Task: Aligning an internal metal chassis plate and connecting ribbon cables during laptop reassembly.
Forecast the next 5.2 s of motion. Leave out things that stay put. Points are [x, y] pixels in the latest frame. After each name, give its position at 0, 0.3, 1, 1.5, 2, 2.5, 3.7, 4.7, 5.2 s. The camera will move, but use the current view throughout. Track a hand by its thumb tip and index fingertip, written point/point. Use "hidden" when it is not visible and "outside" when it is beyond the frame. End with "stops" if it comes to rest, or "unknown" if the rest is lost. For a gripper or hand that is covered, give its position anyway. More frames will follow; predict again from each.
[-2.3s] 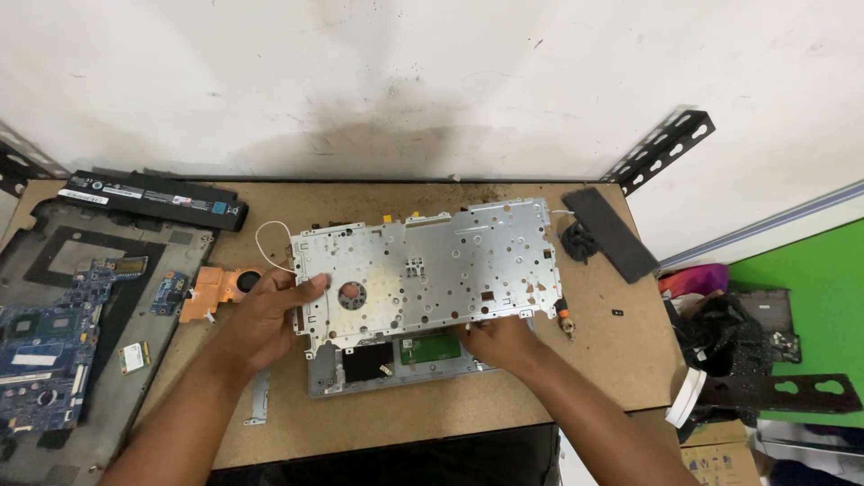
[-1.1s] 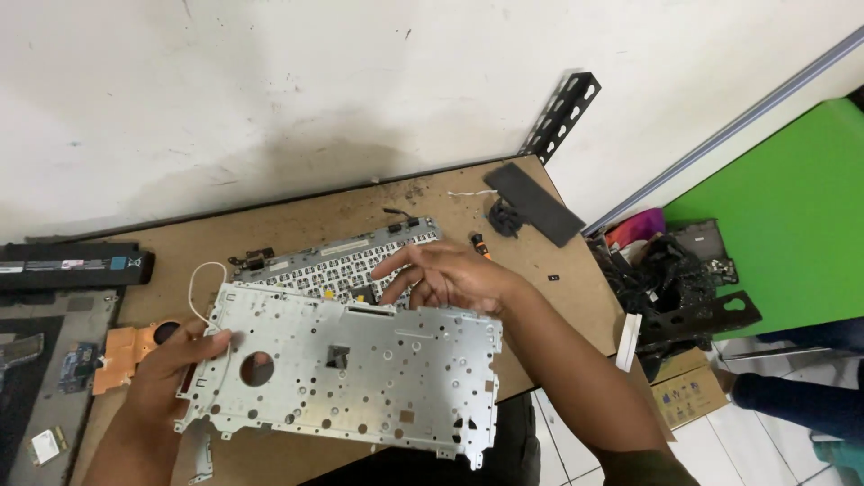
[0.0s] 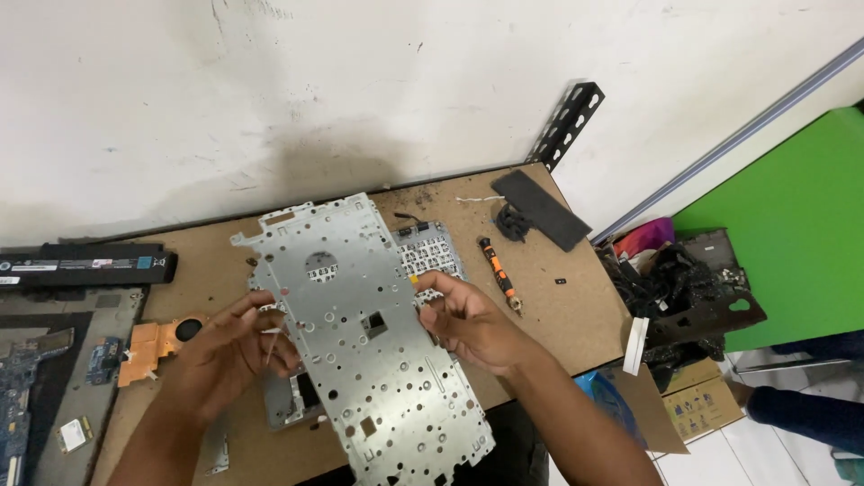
perforated silver metal chassis plate: [367, 337] [381, 326] [397, 310] [403, 303] [397, 280] [398, 255] [368, 273] stops
left hand: [251, 312]/[277, 310] [254, 312]/[294, 294] [254, 312]/[293, 285] [256, 315]/[295, 288] [258, 317]/[297, 291] [234, 329]/[290, 319] [276, 320]/[283, 289] stops
right hand: [423, 320]/[416, 297] [436, 312]/[434, 287] [450, 299]/[451, 275] [451, 303]/[456, 284] [449, 297]/[449, 245] [435, 293]/[455, 283] [402, 314]/[421, 342] [412, 320]/[406, 300] [417, 319]/[411, 286]

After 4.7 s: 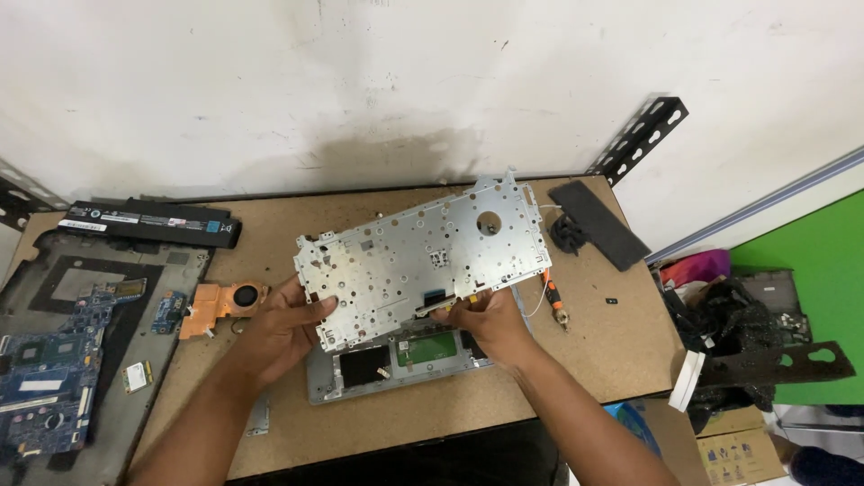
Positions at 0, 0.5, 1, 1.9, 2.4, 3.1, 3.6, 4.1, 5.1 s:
right hand: [453, 318]/[450, 297] [458, 317]/[456, 284] [459, 316]/[452, 287] [448, 324]/[445, 303] [442, 308]/[464, 335] [451, 309]/[454, 329] [452, 312]/[444, 306] [458, 311]/[461, 325] [455, 311]/[458, 314]

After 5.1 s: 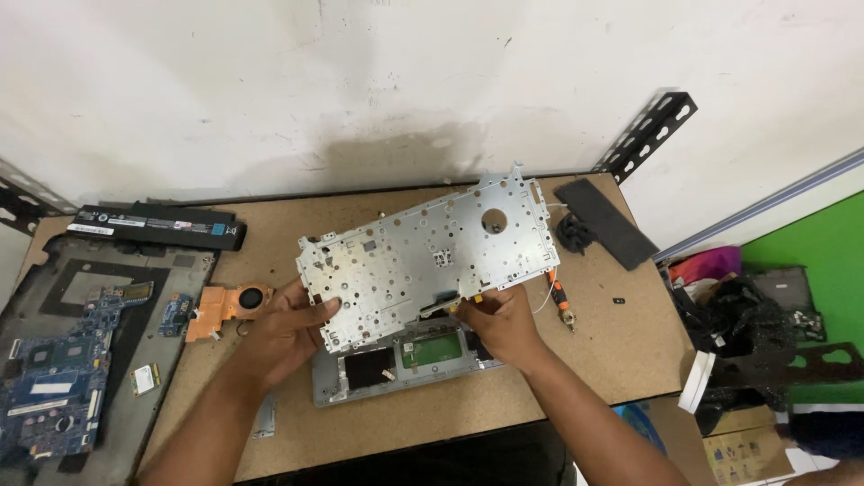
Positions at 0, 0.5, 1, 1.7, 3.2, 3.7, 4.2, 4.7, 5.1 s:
left hand: [340, 302]/[349, 274] [338, 302]/[347, 273] [342, 303]/[352, 275] [339, 304]/[350, 277] [343, 306]/[353, 278] [345, 306]/[354, 281] [347, 294]/[348, 259] [402, 314]/[391, 283] [433, 321]/[429, 300]
right hand: [460, 311]/[463, 315] [455, 305]/[504, 316] [454, 308]/[464, 297] [459, 309]/[507, 325] [463, 305]/[499, 327] [463, 304]/[498, 327] [463, 305]/[492, 328] [462, 301]/[495, 320] [464, 304]/[499, 327]

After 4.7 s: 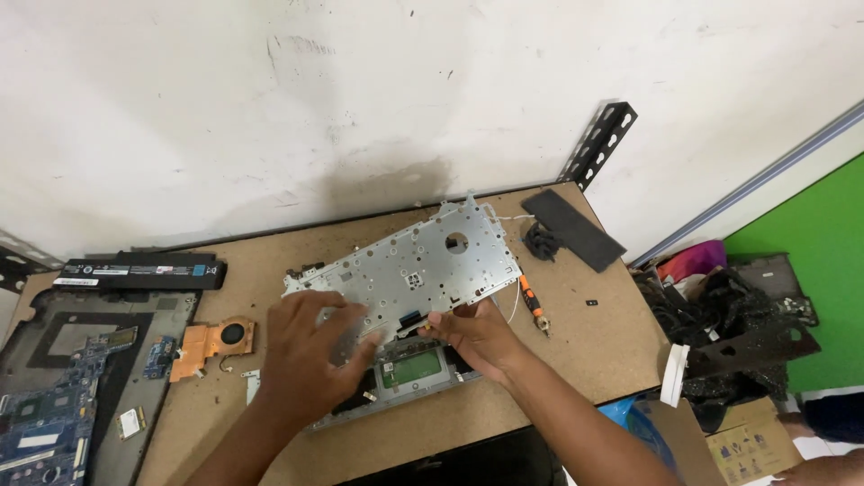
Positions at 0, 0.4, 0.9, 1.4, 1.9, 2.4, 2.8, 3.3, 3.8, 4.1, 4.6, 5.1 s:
perforated silver metal chassis plate: [400, 286] [404, 287] [403, 288] [397, 290] [396, 296] [402, 302] [401, 305] [394, 310] [392, 311] [394, 315] stops
black flat ribbon cable with blue tip: [410, 320] [410, 320] [414, 324] [414, 322] [411, 332] hidden hidden hidden [409, 340] [404, 336] [399, 330] [397, 332]
left hand: [371, 334]/[358, 305] [403, 338]/[398, 319] [406, 335]/[409, 331] [398, 338]/[403, 341] [391, 347]/[397, 340] [393, 349]/[399, 341] [397, 351]/[403, 340] [403, 360]/[406, 351] [395, 351]/[404, 347] [392, 344]/[399, 340] [387, 339]/[395, 339] [386, 338]/[393, 334]
right hand: [432, 316]/[465, 332] [433, 320]/[469, 339] [431, 318]/[471, 337] [430, 316]/[473, 336] [424, 320]/[461, 340] [426, 336]/[445, 351] [447, 321]/[452, 335] [442, 326]/[461, 341] [462, 349]/[463, 334] [481, 374]/[465, 342] [513, 330]/[515, 324] [493, 325]/[516, 278]

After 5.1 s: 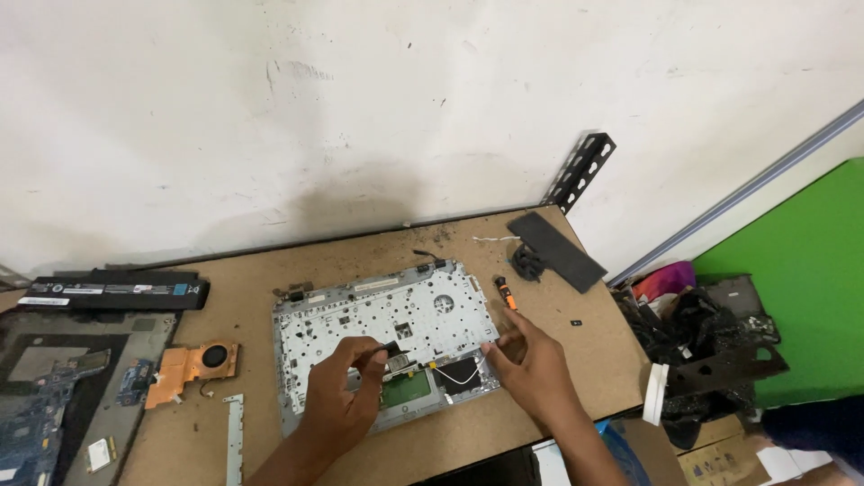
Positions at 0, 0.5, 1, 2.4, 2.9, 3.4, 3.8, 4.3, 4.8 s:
black flat ribbon cable with blue tip: [391, 348] [392, 348] [395, 350] [394, 349] [394, 348] [400, 355] [401, 355] [396, 397] [396, 397]
left hand: [380, 354]/[387, 350] [381, 358]/[388, 353] [384, 357]/[391, 355] [384, 356]/[392, 356] [385, 355]/[391, 355] [391, 359]/[398, 355] [393, 360]/[398, 357] [380, 350]/[385, 345] [354, 398]/[331, 345]
right hand: [485, 341]/[506, 294] [488, 349]/[491, 308] [504, 342]/[493, 309] [496, 342]/[488, 309] [494, 342]/[484, 308] [493, 347]/[486, 311] [491, 348]/[485, 314] [489, 348]/[485, 314] [486, 349]/[487, 305]

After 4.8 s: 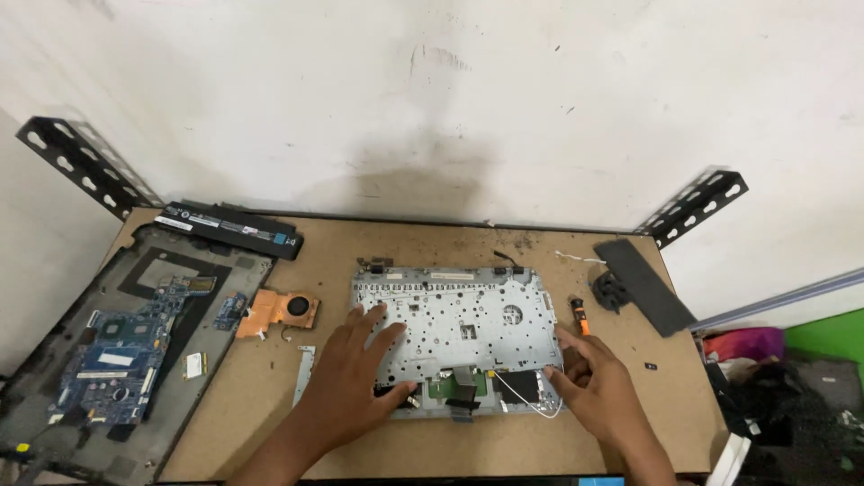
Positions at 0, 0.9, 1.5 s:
black flat ribbon cable with blue tip: [462, 397] [462, 397] [444, 381]
left hand: [411, 381]/[400, 325] [405, 370]/[389, 337] [405, 368]/[383, 344]
right hand: [548, 368]/[557, 324] [544, 369]/[558, 327] [466, 377]/[454, 356]

